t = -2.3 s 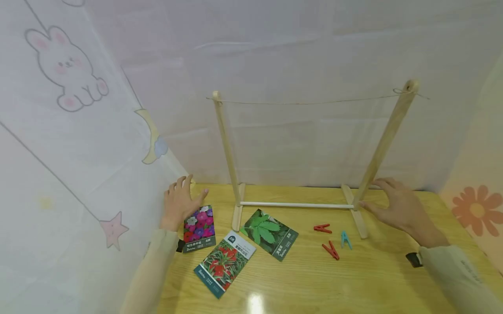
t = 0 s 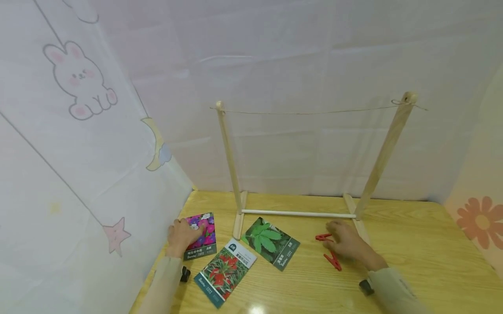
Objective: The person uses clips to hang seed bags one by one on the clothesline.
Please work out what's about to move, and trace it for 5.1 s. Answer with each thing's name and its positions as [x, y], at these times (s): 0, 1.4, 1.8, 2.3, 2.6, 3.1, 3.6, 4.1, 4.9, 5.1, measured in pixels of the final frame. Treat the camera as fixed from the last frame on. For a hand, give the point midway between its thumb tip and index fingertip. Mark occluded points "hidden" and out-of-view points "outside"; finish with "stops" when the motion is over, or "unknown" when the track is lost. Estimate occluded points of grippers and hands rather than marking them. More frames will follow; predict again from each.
pink and purple flower seed packet: [200, 235] [203, 233] [199, 233] [198, 231] [199, 228] [203, 224] [211, 219] [218, 216] [226, 206] [229, 202]
red clothespin: [324, 237] [324, 237] [325, 236] [328, 231] [326, 228] [321, 223] [319, 218] [316, 209] [311, 203] [309, 199]
left hand: [199, 227] [194, 226] [191, 224] [190, 223] [189, 220] [193, 214] [201, 207] [209, 205] [215, 195] [218, 192]
right hand: [330, 236] [334, 240] [335, 236] [334, 229] [332, 227] [328, 221] [326, 216] [322, 207] [317, 202] [315, 198]

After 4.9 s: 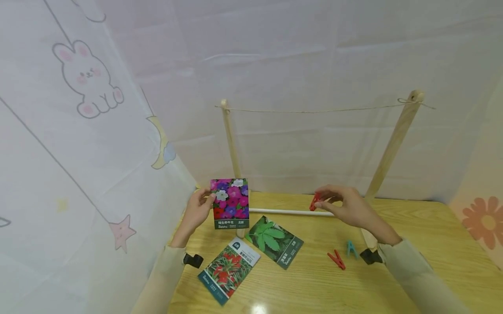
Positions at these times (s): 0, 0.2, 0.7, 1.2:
pink and purple flower seed packet: [230, 204] [233, 200] [237, 194] [241, 189]
red clothespin: [315, 201] [313, 197] [310, 186] [307, 178]
left hand: [219, 193] [222, 190] [225, 184] [228, 176]
right hand: [321, 200] [319, 196] [316, 185] [313, 177]

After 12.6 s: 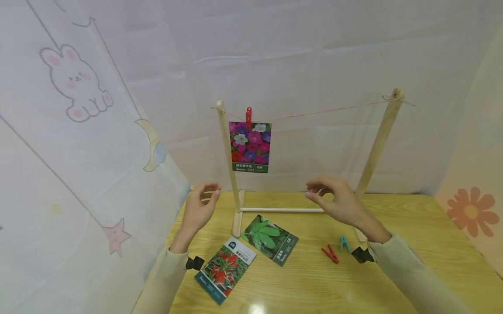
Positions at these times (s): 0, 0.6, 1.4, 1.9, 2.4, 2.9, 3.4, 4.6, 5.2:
left hand: [224, 189] [223, 201] [223, 217] [228, 230] [230, 239] [228, 250] [229, 256] [229, 257] [223, 255]
right hand: [312, 192] [319, 205] [327, 220] [328, 229] [328, 235] [328, 244] [329, 249] [327, 254] [327, 249]

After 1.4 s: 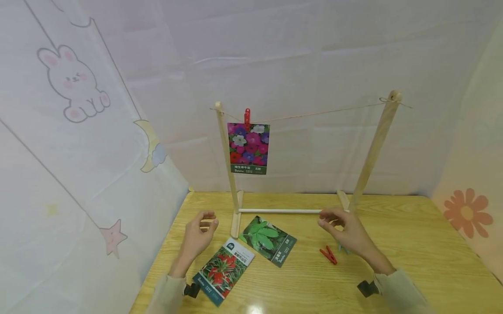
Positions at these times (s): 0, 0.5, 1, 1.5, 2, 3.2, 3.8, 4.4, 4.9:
red clothespin: [329, 256] [329, 256] [329, 256] [329, 253] [329, 250] [326, 251] [326, 247] stops
left hand: [221, 218] [226, 231] [228, 240] [226, 251] [228, 257] [227, 258] [222, 256] [222, 253] [225, 251]
right hand: [325, 221] [327, 230] [326, 236] [326, 245] [327, 250] [325, 255] [325, 249] [327, 242] [327, 242]

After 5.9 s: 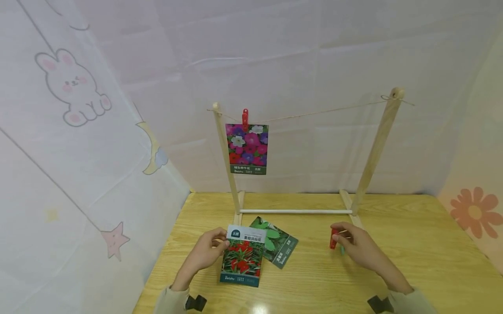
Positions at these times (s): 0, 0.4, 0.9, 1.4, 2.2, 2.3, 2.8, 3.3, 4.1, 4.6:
red flower seed packet: [243, 256] [248, 246] [257, 238] [267, 233] [278, 215] [279, 214] [284, 205] [285, 202] [286, 194] [290, 188]
red clothespin: [334, 238] [333, 233] [333, 223] [332, 213] [330, 203] [330, 202] [334, 193] [331, 186] [330, 170] [329, 159]
left hand: [235, 243] [239, 238] [245, 230] [255, 224] [265, 205] [266, 203] [271, 196] [272, 192] [274, 184] [277, 178]
right hand: [337, 234] [337, 229] [336, 219] [337, 211] [335, 202] [336, 200] [340, 191] [335, 187] [335, 168] [334, 155]

